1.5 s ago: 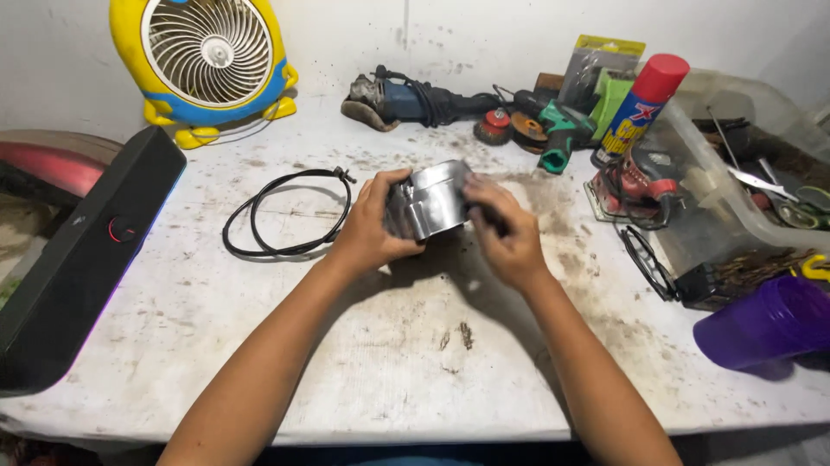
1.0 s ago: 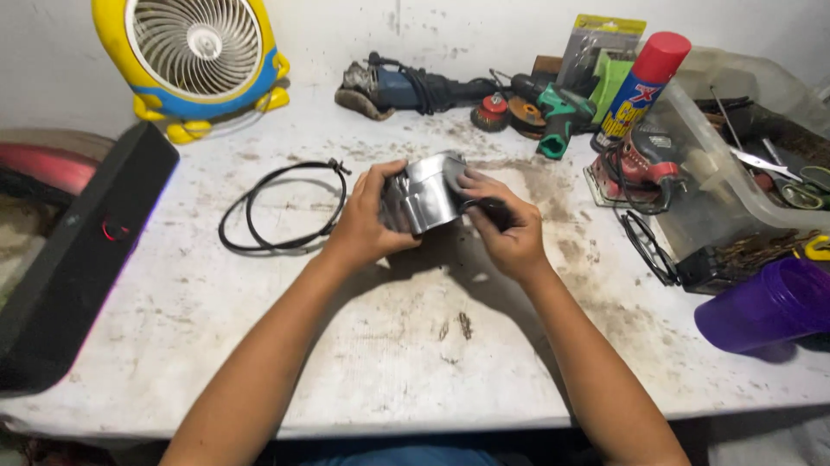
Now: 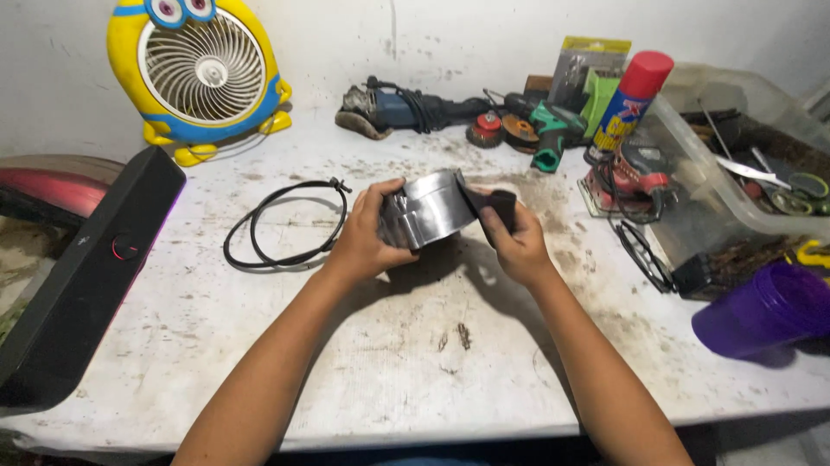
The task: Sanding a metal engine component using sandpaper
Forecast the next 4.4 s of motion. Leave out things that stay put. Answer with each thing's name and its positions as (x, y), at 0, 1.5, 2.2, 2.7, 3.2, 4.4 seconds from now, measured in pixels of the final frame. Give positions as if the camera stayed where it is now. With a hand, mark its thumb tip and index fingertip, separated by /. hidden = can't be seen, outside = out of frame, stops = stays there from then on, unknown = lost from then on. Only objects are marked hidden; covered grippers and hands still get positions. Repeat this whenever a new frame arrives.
silver metal engine component: (428, 210) (420, 198) (414, 212) stops
dark maroon sandpaper sheet: (495, 207) (480, 217) (477, 220) (468, 201) stops
left hand: (421, 258)/(399, 186) (389, 231)/(394, 164) (397, 247)/(398, 173) (428, 241)/(393, 168) stops
right hand: (484, 202)/(478, 209) (481, 214)/(470, 205) (457, 232)/(464, 218) (464, 240)/(453, 217) (456, 237)/(446, 234) (444, 234)/(444, 229)

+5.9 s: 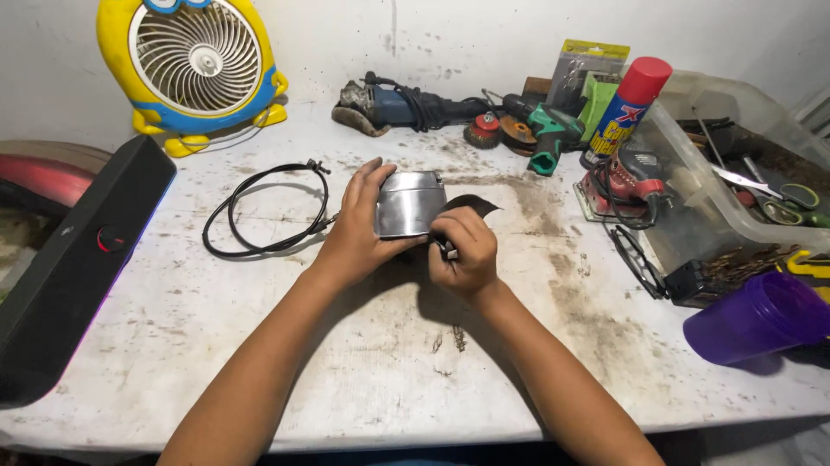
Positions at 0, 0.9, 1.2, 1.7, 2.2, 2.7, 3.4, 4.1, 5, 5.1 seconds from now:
dark maroon sandpaper sheet: (467, 210) (458, 215) (461, 213) (462, 216) (461, 206) (469, 211) (463, 213) (463, 219) (454, 216) (467, 193)
left hand: (426, 243)/(392, 169) (427, 243)/(394, 169) (427, 245)/(393, 171) (427, 245)/(394, 171) (427, 244)/(395, 171) (427, 247)/(394, 172) (418, 244)/(394, 170) (412, 236)/(394, 168) stops
right hand: (436, 235)/(429, 231) (444, 235)/(445, 228) (447, 230)/(445, 226) (447, 233)/(443, 230) (453, 236)/(444, 234) (460, 229)/(454, 227) (437, 241)/(433, 225) (421, 260)/(414, 236) (425, 250)/(405, 233) (447, 224)/(435, 198)

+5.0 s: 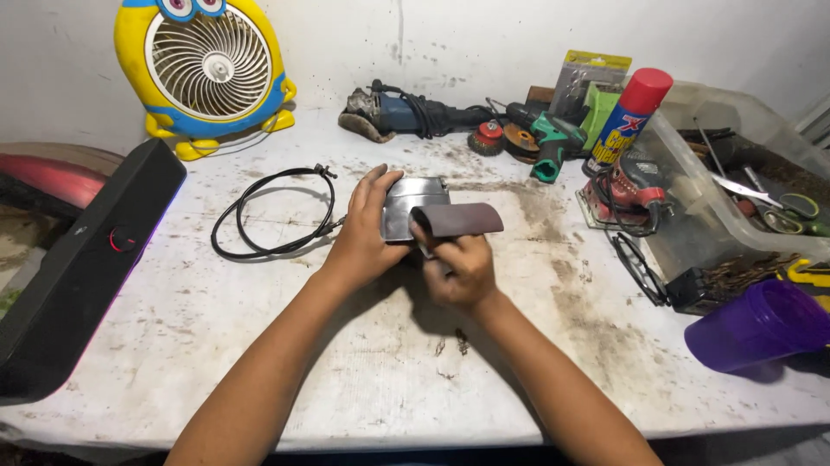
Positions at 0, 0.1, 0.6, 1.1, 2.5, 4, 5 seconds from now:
dark maroon sandpaper sheet: (458, 220) (471, 198) (429, 222) (457, 206) (470, 199) (463, 205) (465, 199)
left hand: (414, 239)/(401, 173) (415, 241)/(401, 173) (411, 252)/(398, 173) (402, 234)/(392, 168) (395, 234)/(391, 166) (398, 233)/(392, 168) (395, 233)/(384, 161)
right hand: (429, 254)/(410, 236) (452, 228)/(439, 202) (406, 270)/(402, 259) (416, 244)/(418, 242) (445, 227)/(439, 195) (463, 232)/(452, 247) (447, 228)/(437, 200)

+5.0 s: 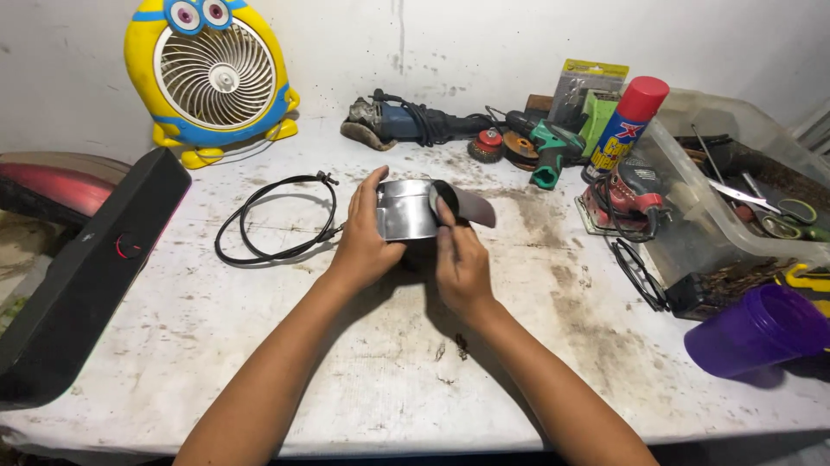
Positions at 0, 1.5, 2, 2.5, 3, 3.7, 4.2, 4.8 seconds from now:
dark maroon sandpaper sheet: (464, 205) (431, 216) (459, 211) (467, 208) (464, 214) (470, 216) (469, 217) (471, 224)
left hand: (396, 238)/(385, 168) (394, 242)/(368, 165) (393, 243)/(368, 163) (395, 243)/(369, 163) (394, 244)/(371, 163) (394, 246)/(371, 165) (393, 247)/(378, 166) (394, 247)/(378, 165)
right hand: (447, 233)/(438, 206) (388, 285)/(405, 253) (391, 268)/(428, 199) (411, 253)/(442, 195) (398, 284)/(436, 210) (420, 276)/(452, 207) (434, 259)/(453, 207) (416, 266)/(455, 210)

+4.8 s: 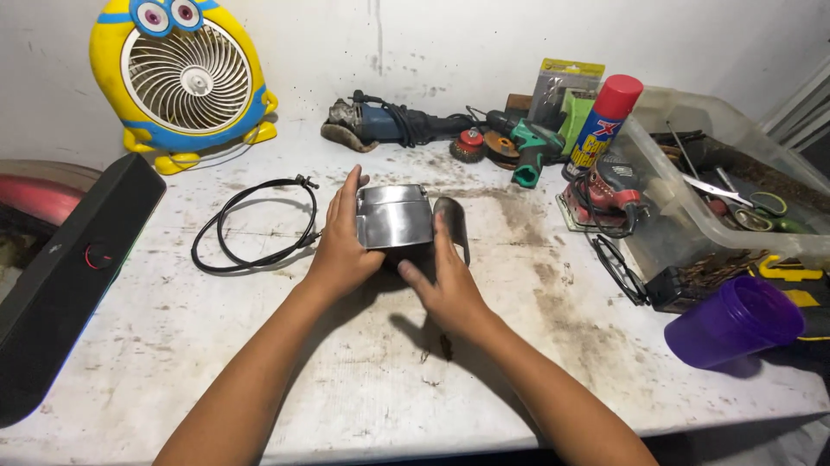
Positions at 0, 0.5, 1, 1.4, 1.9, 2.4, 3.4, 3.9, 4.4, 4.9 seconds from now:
dark maroon sandpaper sheet: (453, 224) (451, 220) (450, 230) (446, 231) (451, 217) (434, 219) (451, 216) (434, 224) (448, 210) (449, 203)
right hand: (398, 268)/(436, 211) (393, 269)/(437, 208) (377, 293)/(418, 215) (374, 297)/(410, 228) (377, 284)/(415, 213) (381, 297)/(405, 263) (395, 283)/(416, 222) (379, 300)/(394, 244) (405, 269)/(424, 206) (416, 254)/(429, 202)

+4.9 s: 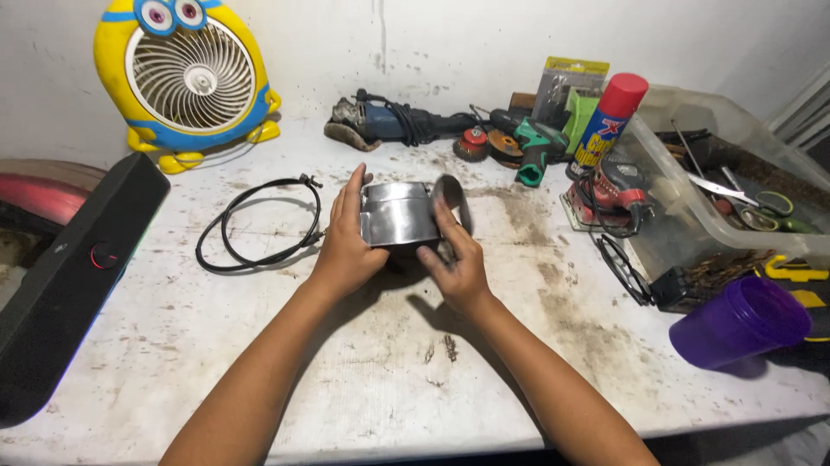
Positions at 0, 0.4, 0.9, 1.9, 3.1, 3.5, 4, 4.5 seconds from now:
dark maroon sandpaper sheet: (453, 202) (452, 206) (453, 202) (458, 203) (469, 206) (468, 209) (463, 193) (461, 202)
left hand: (379, 248)/(362, 167) (379, 246)/(363, 165) (380, 247)/(365, 169) (383, 243)/(372, 170) (392, 243)/(386, 184) stops
right hand: (419, 253)/(433, 201) (411, 260)/(427, 205) (444, 235)/(443, 209) (451, 239)/(432, 203) (449, 246)/(436, 204) (452, 247)/(434, 207) (451, 230)/(431, 187) (453, 237)/(432, 199)

